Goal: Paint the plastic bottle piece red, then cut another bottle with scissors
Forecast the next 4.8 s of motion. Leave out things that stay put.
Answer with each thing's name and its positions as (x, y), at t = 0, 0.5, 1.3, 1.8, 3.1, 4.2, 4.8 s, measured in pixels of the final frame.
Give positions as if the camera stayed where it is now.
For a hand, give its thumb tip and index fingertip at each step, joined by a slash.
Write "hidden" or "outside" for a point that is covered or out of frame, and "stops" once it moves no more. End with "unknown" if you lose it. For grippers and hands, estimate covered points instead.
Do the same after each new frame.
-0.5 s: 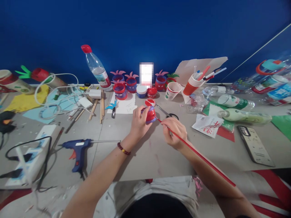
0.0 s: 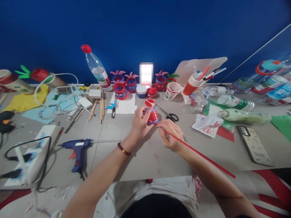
long red paintbrush: (193, 150) (208, 141) (195, 156) (204, 142) (194, 151) (194, 154) (201, 143)
right hand: (161, 129)/(156, 129) (173, 121)/(167, 122) (161, 131)/(155, 130) (169, 123)/(164, 123) (162, 129)/(156, 129) (163, 129)/(157, 129) (167, 124)/(162, 124)

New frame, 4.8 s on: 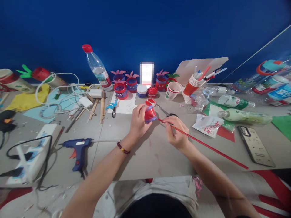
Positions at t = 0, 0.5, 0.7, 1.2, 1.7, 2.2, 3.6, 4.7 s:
long red paintbrush: (201, 143) (198, 149) (194, 157) (195, 152) (205, 139) (199, 147) (203, 144) (209, 141)
right hand: (167, 124)/(162, 124) (167, 125)/(162, 123) (165, 128)/(159, 127) (162, 129)/(157, 129) (171, 121)/(166, 122) (168, 123)/(163, 123) (171, 121)/(166, 120) (173, 121)/(167, 121)

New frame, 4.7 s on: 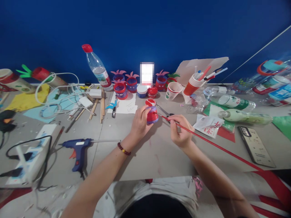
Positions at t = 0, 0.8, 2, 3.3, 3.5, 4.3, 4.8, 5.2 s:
red and purple plastic bottle piece: (152, 116) (152, 116) (151, 116) (150, 114) (152, 115) (159, 116) (159, 116) (156, 116)
long red paintbrush: (209, 142) (196, 158) (193, 165) (182, 128) (178, 124) (180, 122) (181, 124) (201, 121)
left hand: (153, 119)/(152, 109) (151, 120)/(152, 109) (150, 118)/(150, 108) (151, 120)/(147, 104) (155, 122)/(147, 102) (158, 126)/(150, 104) (157, 125)/(152, 108) (154, 123)/(152, 107)
right hand: (173, 121)/(167, 122) (163, 131)/(157, 130) (163, 131)/(156, 132) (169, 118)/(167, 114) (162, 123)/(166, 112) (162, 125)/(173, 115) (165, 127)/(171, 113) (187, 108)/(183, 106)

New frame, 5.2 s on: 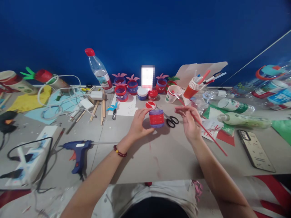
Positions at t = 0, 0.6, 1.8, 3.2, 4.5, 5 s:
long red paintbrush: (200, 125) (198, 113) (198, 114) (197, 112) (197, 112) (193, 115)
right hand: (186, 112)/(182, 110) (182, 112)/(180, 113) (179, 112)/(178, 114) (180, 112)/(179, 114) (182, 111)/(180, 113) (179, 113)/(177, 114)

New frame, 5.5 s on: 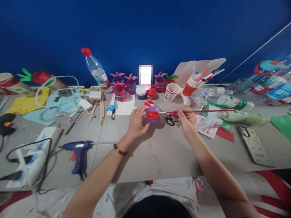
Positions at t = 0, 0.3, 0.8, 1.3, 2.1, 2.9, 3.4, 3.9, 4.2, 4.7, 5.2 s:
long red paintbrush: (196, 111) (207, 110) (195, 111) (188, 113) (195, 110) (186, 112) (188, 112) (189, 114) (188, 113) (189, 114) (190, 112)
right hand: (178, 110)/(175, 112) (186, 106)/(182, 109) (180, 108)/(178, 110) (171, 112)/(169, 115) (179, 108)/(177, 110) (177, 110)/(175, 112) (177, 109)/(175, 113) (170, 113)/(168, 116) (174, 111)/(172, 114) (172, 113)/(169, 115) (175, 110)/(173, 113)

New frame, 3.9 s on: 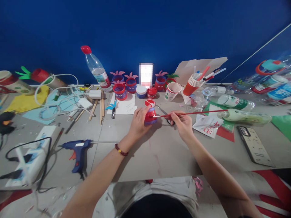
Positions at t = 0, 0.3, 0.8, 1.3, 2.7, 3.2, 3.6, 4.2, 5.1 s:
long red paintbrush: (190, 113) (189, 112) (190, 113) (191, 111) (189, 112) (194, 109) (197, 109) (189, 113) (190, 111)
left hand: (154, 120)/(151, 106) (152, 119)/(149, 106) (152, 118)/(149, 108) (152, 119)/(148, 108) (154, 122)/(150, 110) (155, 123)/(150, 110) (153, 120)/(148, 109) (150, 123)/(150, 109) (148, 122)/(149, 107)
right hand: (171, 112)/(169, 115) (175, 110)/(173, 113) (173, 112)/(170, 115) (176, 109)/(174, 112) (176, 110)/(173, 113) (180, 107)/(178, 110) (183, 105)/(181, 109) (174, 111)/(172, 114) (177, 109)/(174, 112)

